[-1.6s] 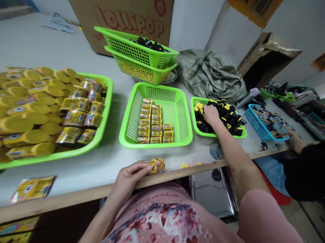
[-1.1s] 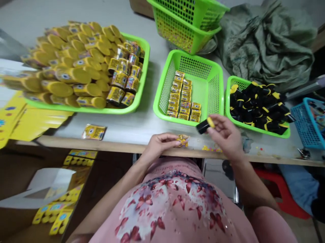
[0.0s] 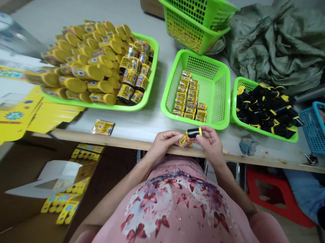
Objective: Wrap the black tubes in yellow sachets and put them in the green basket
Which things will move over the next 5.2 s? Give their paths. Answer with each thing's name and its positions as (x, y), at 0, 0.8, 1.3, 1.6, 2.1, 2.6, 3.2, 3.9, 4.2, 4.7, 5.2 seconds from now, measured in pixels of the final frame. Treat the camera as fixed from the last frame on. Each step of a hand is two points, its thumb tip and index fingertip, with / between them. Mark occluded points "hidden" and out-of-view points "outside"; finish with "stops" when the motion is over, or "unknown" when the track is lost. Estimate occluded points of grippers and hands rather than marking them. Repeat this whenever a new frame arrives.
black tube with yellow cap: (194, 132) (195, 137) (192, 137) (191, 136) (190, 138) (191, 137) (192, 141) (188, 139) (188, 138) (209, 98) (202, 100)
yellow printed sachet: (184, 140) (184, 140) (181, 137) (181, 136) (186, 141) (186, 139) (191, 144) (188, 140) (187, 139) (209, 98) (202, 100)
left hand: (184, 137)/(185, 138) (183, 137)/(184, 137) (189, 143)/(185, 135) (190, 141)/(186, 134) (189, 140)/(189, 135) (193, 144)/(186, 130) (194, 142)/(195, 141) (193, 141)/(191, 135) (192, 144)/(190, 135) (175, 138)/(173, 132) (170, 136)/(169, 131)
right hand: (197, 136)/(200, 129) (200, 138)/(199, 133) (194, 140)/(197, 134) (192, 141)/(197, 133) (194, 140)/(193, 133) (190, 142)/(197, 131) (190, 149)/(194, 133) (189, 146)/(190, 135) (189, 148)/(193, 131) (208, 104)/(204, 98) (223, 100)/(220, 96)

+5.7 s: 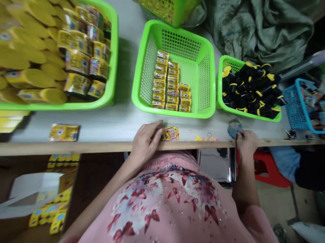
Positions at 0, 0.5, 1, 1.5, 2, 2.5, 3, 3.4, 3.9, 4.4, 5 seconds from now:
black tube with yellow cap: hidden hidden hidden hidden hidden (199, 115) (178, 133) (174, 133) (171, 143) (172, 135) (173, 143)
yellow printed sachet: hidden (169, 135) (167, 135) (169, 136) (171, 141) (172, 141) (171, 141) (168, 142) (169, 148) (171, 136) (173, 146)
left hand: (162, 131)/(163, 124) (154, 132)/(156, 127) (166, 137)/(169, 140) (168, 140)/(167, 138) (171, 143)/(168, 141) (173, 143)/(170, 138) (171, 141)/(169, 137) (173, 143)/(172, 134) (173, 143)/(177, 138) (178, 141)/(172, 130) (175, 142)/(180, 140)
right hand: (238, 134)/(237, 135) (175, 137)/(165, 133) (173, 139)/(169, 129) (194, 124)/(196, 111) (229, 80)/(225, 72) (203, 115)/(205, 99) (179, 137)/(181, 124) (173, 139)/(181, 126) (179, 140)/(176, 132) (170, 148)/(179, 125) (173, 151)/(179, 130)

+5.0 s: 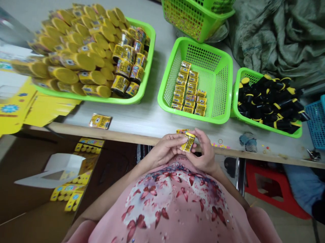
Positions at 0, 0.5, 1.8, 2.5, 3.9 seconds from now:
black tube with yellow cap: (189, 140) (187, 137) (202, 86) stops
yellow printed sachet: (188, 143) (186, 138) (202, 86) stops
small blue-grey rag: (248, 141) (248, 141) hidden hidden (215, 152)
left hand: (190, 140)/(194, 140) (194, 138)/(190, 132) (164, 127)/(163, 123) (165, 127)/(164, 124) (212, 150)/(205, 150)
right hand: (186, 149)/(195, 129) (186, 144)/(188, 132) (200, 92)/(198, 87) (211, 90)/(207, 84) (230, 152)/(223, 146)

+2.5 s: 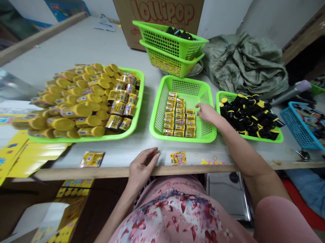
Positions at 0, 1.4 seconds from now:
left hand: (159, 155)/(158, 151) (208, 171)/(201, 172)
right hand: (197, 112)/(193, 107) (225, 169)/(217, 163)

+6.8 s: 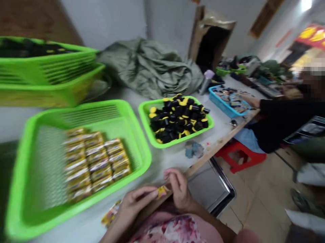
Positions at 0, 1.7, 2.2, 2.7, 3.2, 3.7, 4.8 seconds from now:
black tube with yellow cap: hidden (159, 192) (134, 219) (123, 226) (120, 232) (123, 237) (119, 236)
yellow printed sachet: (162, 191) (138, 215) (116, 239) outside outside outside (119, 242)
left hand: (156, 197)/(158, 199) (137, 218)/(136, 216) (118, 242)/(119, 233) outside/(118, 227) (114, 241)/(123, 224) outside/(125, 228) (120, 236)/(128, 227)
right hand: (169, 179)/(163, 178) (160, 198)/(156, 189) (138, 220)/(132, 213) (131, 227)/(117, 217) (133, 222)/(115, 221) (136, 229)/(121, 223) (128, 240)/(115, 225)

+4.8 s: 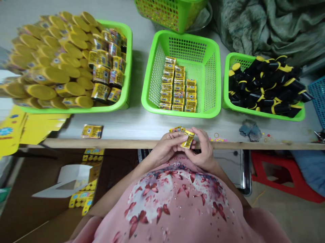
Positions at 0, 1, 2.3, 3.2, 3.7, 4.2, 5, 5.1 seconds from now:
black tube with yellow cap: (188, 138) (183, 130) (191, 76) stops
yellow printed sachet: (187, 140) (182, 131) (191, 76) stops
black tube with yellow cap: hidden hidden hidden hidden hidden hidden (242, 82) (213, 115)
yellow printed sachet: hidden hidden hidden (176, 134) (180, 137) (183, 137) (181, 137) (182, 140)
small blue-grey rag: (250, 130) (250, 130) (249, 127) (241, 130) stops
left hand: (190, 138)/(191, 138) (178, 143)/(176, 128) (160, 132)/(160, 129) (171, 138)/(169, 133) (178, 135)/(180, 140) (184, 138)/(181, 137) (179, 138)/(179, 138) (181, 141)/(180, 139)
right hand: (186, 145)/(193, 129) (190, 128)/(180, 122) (252, 131)/(249, 133) (183, 135)/(175, 132) (181, 134)/(180, 130) (234, 95)/(233, 91) (234, 88)/(237, 76) (213, 119)/(214, 105)

